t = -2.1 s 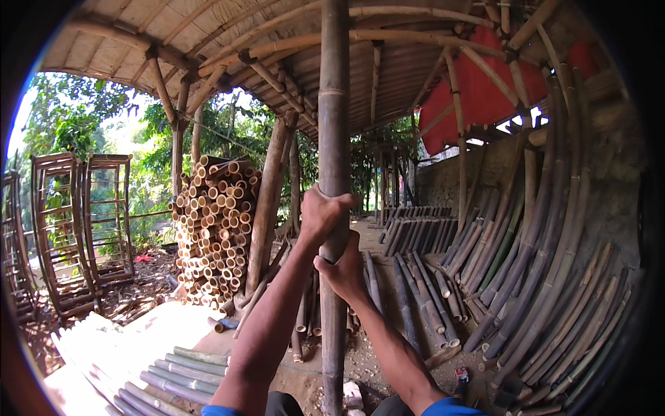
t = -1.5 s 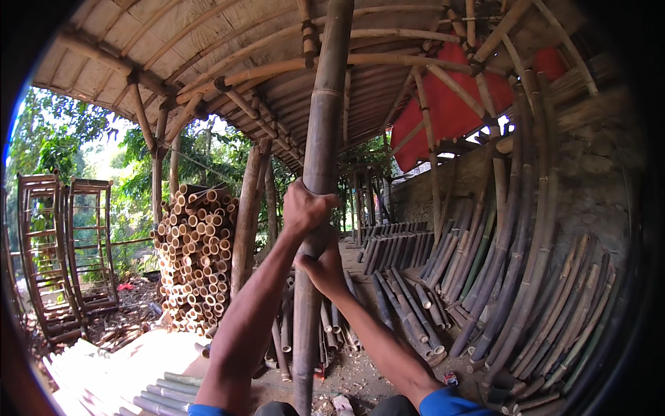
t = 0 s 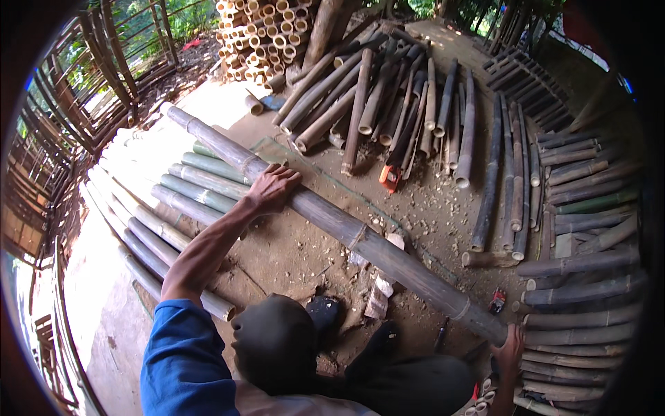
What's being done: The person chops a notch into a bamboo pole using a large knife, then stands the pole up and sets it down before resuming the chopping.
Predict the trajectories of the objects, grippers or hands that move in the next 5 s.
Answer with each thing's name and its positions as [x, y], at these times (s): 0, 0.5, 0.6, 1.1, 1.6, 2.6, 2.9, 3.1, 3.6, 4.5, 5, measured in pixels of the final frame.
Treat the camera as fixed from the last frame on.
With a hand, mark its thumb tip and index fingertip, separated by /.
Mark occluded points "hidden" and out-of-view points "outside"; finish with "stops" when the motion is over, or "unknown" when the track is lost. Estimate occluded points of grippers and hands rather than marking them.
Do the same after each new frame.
long grey bamboo pole: [324, 215] [318, 225] [315, 220] [295, 212] [295, 215] [334, 150] [326, 160] [319, 169] [286, 197] stops
green bamboo pole: [213, 152] [213, 152] [213, 152] [213, 152] [213, 152] [237, 147] [227, 156] [218, 160] stops
pale green bamboo pole: [213, 166] [213, 166] [213, 166] [213, 166] [213, 166] [213, 166] [225, 162] [208, 168] [200, 171] stops
left hand: [288, 190]/[298, 180] [245, 182]/[250, 163] [253, 181]/[249, 158] [338, 256]/[355, 235] [280, 205]/[284, 210] [284, 179]/[283, 170] [260, 204]/[269, 185] [249, 212]/[257, 197] [273, 236]/[272, 217] [239, 221]/[250, 206] [247, 260]/[250, 238]
right hand: [493, 347]/[510, 325] [431, 317]/[439, 293] [422, 303]/[431, 279] [384, 285]/[399, 259] [389, 290]/[399, 265] [439, 202]/[441, 173] [430, 214]/[432, 188] [421, 225]/[425, 199] [391, 270]/[397, 245] [389, 267]/[395, 243] [387, 265]/[395, 242]

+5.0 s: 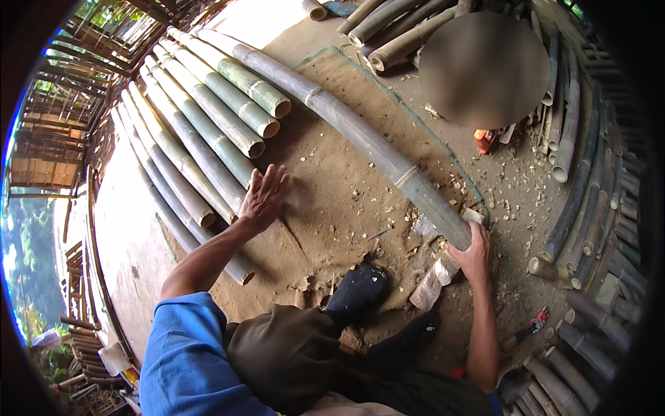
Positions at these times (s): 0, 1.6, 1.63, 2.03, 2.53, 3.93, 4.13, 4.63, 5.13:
long grey bamboo pole: [345, 123] [366, 152] [364, 151] [370, 166] [364, 165] [358, 163] stops
large knife with dark handle: [493, 262] [493, 262] [493, 262] [493, 262] [495, 265] [486, 264] [489, 272] [481, 268] [481, 265]
left hand: [283, 200]/[290, 173] [389, 200]/[414, 169] [398, 204]/[425, 178] [395, 212]/[411, 204] [390, 224]/[416, 206] [382, 216]/[398, 209] [385, 218]/[402, 211] [385, 214]/[401, 204] [392, 212]/[408, 203]
right hand: [451, 245]/[469, 221] [462, 268]/[480, 262] [458, 273]/[474, 270] [403, 287]/[436, 285] [476, 292]/[494, 284] [465, 295]/[480, 288] [465, 301]/[481, 294] [466, 294]/[479, 289] [466, 291]/[479, 290]

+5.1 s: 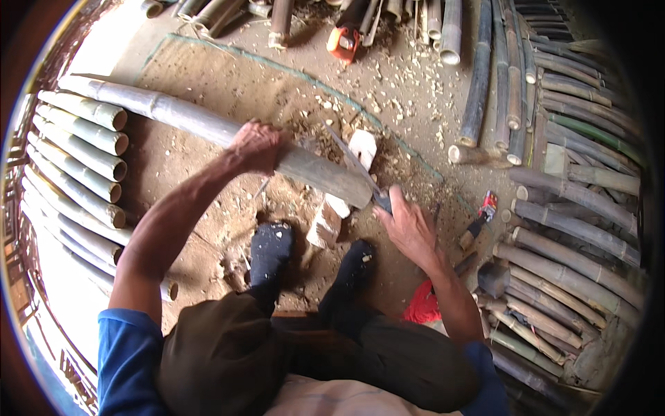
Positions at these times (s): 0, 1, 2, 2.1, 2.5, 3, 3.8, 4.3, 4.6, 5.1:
large knife with dark handle: [362, 172] [366, 157] [380, 171] [370, 173] [373, 180] [364, 172] [374, 180] [364, 174] [373, 179] [373, 180]
left hand: [272, 160]/[284, 143] [260, 165]/[278, 142] [259, 170]/[271, 147] [260, 166]/[270, 147] [262, 159]/[276, 140] [267, 146]/[273, 134] [261, 161]/[274, 143] [267, 155]/[278, 140] [269, 150]/[279, 138] [270, 149]/[276, 132]
right hand: [380, 207]/[395, 200] [381, 211]/[399, 200] [386, 208]/[399, 200] [386, 208]/[399, 202] [387, 211]/[400, 204] [385, 209]/[399, 199] [391, 216]/[401, 207] [387, 215]/[401, 200] [392, 219]/[406, 210] [393, 218]/[405, 206]

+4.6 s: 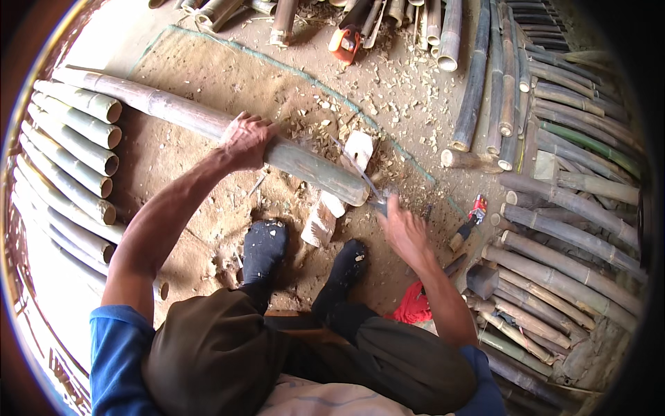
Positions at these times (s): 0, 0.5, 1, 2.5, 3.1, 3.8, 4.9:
large knife with dark handle: [365, 178] [365, 180] [355, 174] [373, 143] [364, 179] [370, 148] [362, 171]
left hand: [260, 150]/[270, 137] [261, 148]/[267, 131] [251, 166]/[263, 150] [261, 149]/[266, 136] [258, 164]/[268, 144] [255, 162]/[271, 139] [262, 146]/[268, 130]

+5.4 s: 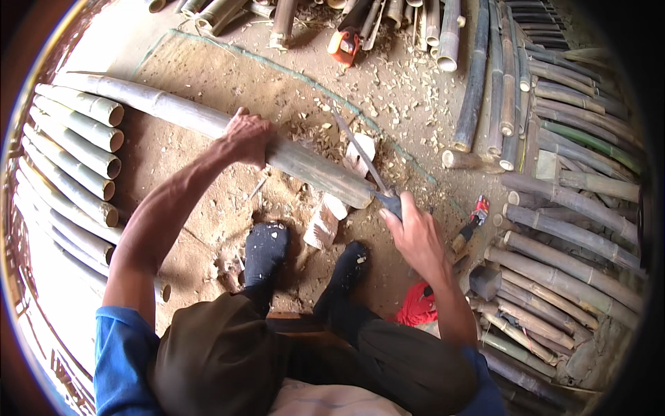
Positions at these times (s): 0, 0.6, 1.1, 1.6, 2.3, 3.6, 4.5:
long grey bamboo pole: [215, 124] [217, 125] [215, 123] [218, 122] [214, 124] [218, 127] [141, 75]
large knife with dark handle: [367, 162] [400, 179] [371, 179] [379, 186] [389, 171] [408, 184] [395, 192]
left hand: [255, 166]/[265, 147] [267, 149]/[271, 135] [258, 169]/[265, 146] [260, 162]/[266, 145] [262, 153]/[273, 136] [276, 165]/[283, 136] [297, 241]/[293, 226]
right hand: [385, 213]/[399, 198] [392, 223]/[408, 209] [391, 216]/[404, 207] [392, 220]/[407, 215] [389, 223]/[403, 213] [401, 222]/[413, 218] [364, 204]/[369, 206]

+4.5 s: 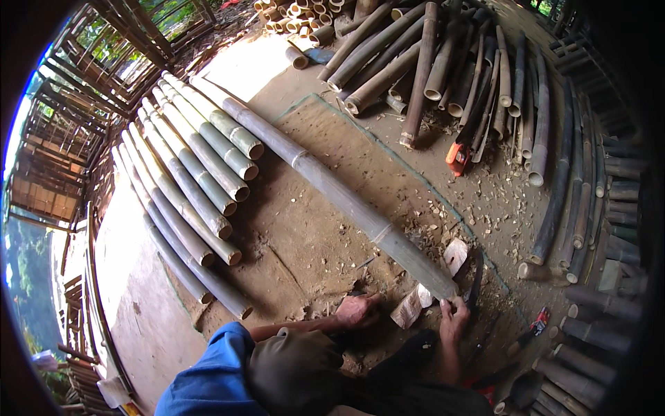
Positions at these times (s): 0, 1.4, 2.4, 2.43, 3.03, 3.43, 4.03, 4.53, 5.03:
blue-black bamboo pole: [562, 177] [562, 177] [562, 177] [562, 177] [562, 177] [562, 177] [557, 174] [558, 162] [558, 153]
grey-brown bamboo pole: hidden [585, 190] [585, 190] [585, 190] [585, 190] [579, 181] [577, 180] [577, 180] [574, 174]
left hand: [378, 315]/[379, 302] [376, 300]/[374, 291] [398, 243]/[410, 222] [405, 240]/[417, 219] [457, 262]/[459, 239] [451, 262]/[454, 239] [452, 262]/[454, 241] stops
right hand: [444, 299]/[447, 301] [422, 319]/[425, 320] [473, 311]/[475, 312] [477, 307]/[479, 308] [555, 268]/[553, 268] [560, 255]/[555, 254] [527, 238]/[539, 246] [530, 217]/[547, 222] [547, 235]/[548, 246]

